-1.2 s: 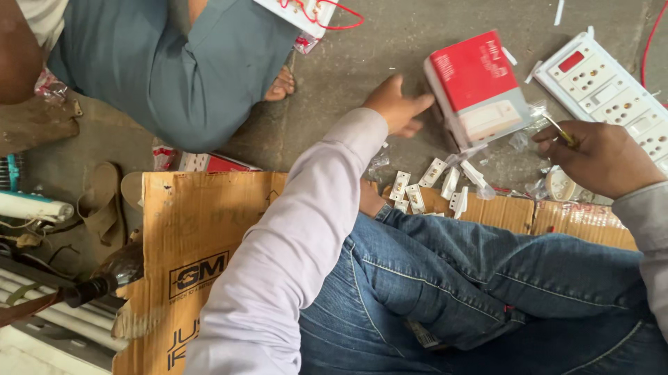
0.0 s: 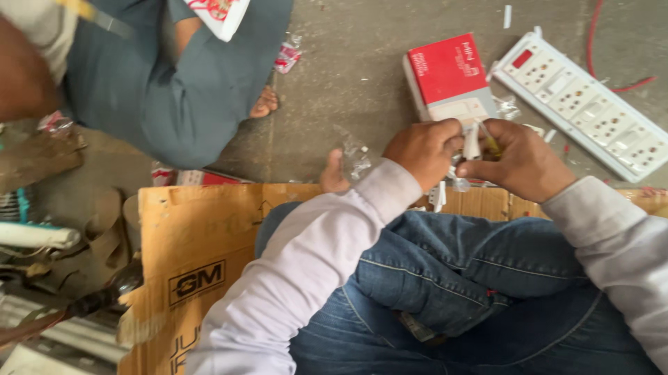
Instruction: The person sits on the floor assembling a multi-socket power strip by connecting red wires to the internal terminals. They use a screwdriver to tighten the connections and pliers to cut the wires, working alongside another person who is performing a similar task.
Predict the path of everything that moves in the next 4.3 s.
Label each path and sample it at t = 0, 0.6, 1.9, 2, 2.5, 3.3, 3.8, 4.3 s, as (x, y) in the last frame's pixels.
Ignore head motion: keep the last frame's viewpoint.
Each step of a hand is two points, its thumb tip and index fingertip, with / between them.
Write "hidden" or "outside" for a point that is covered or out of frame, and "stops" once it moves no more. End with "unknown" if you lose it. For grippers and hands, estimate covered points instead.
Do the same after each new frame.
yellow-handled screwdriver: (491, 143) (503, 137) (499, 144) (499, 145) (485, 154) (490, 152) (499, 155) (526, 277)
small white switch module: (471, 142) (486, 138) (484, 150) (483, 153) (471, 157) (479, 161) (458, 177) hidden
left hand: (462, 139)/(454, 138) (477, 137)/(468, 134) (486, 137)/(463, 148) (485, 138)/(471, 141) (465, 148)/(459, 147) (468, 159)/(456, 170) (468, 156)/(469, 156) (466, 236)/(476, 227)
right hand: (461, 170)/(468, 148) (471, 164)/(471, 144) (474, 170)/(471, 153) (473, 170)/(472, 154) (463, 179)/(469, 158) (471, 182)/(474, 165) (471, 171)/(473, 154) (470, 258)/(469, 249)

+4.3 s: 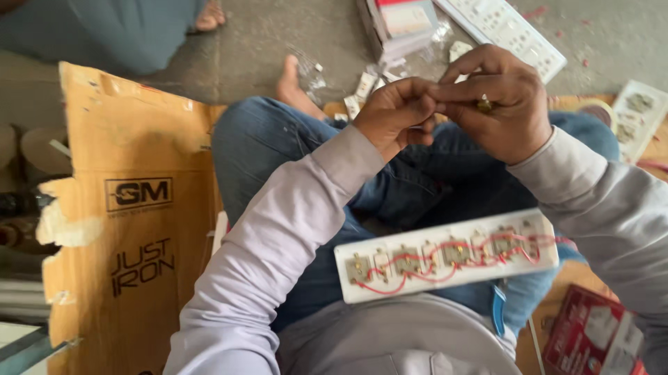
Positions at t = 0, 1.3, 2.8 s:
yellow-handled screwdriver: (484, 103) (462, 271) (473, 254)
open power strip panel with red wires: (447, 255) (429, 250) (432, 254)
left hand: (427, 104)/(434, 99) (411, 235)/(412, 222) (431, 255)/(421, 237)
right hand: (436, 106)/(436, 90) (442, 264)/(441, 254) (453, 248)/(457, 245)

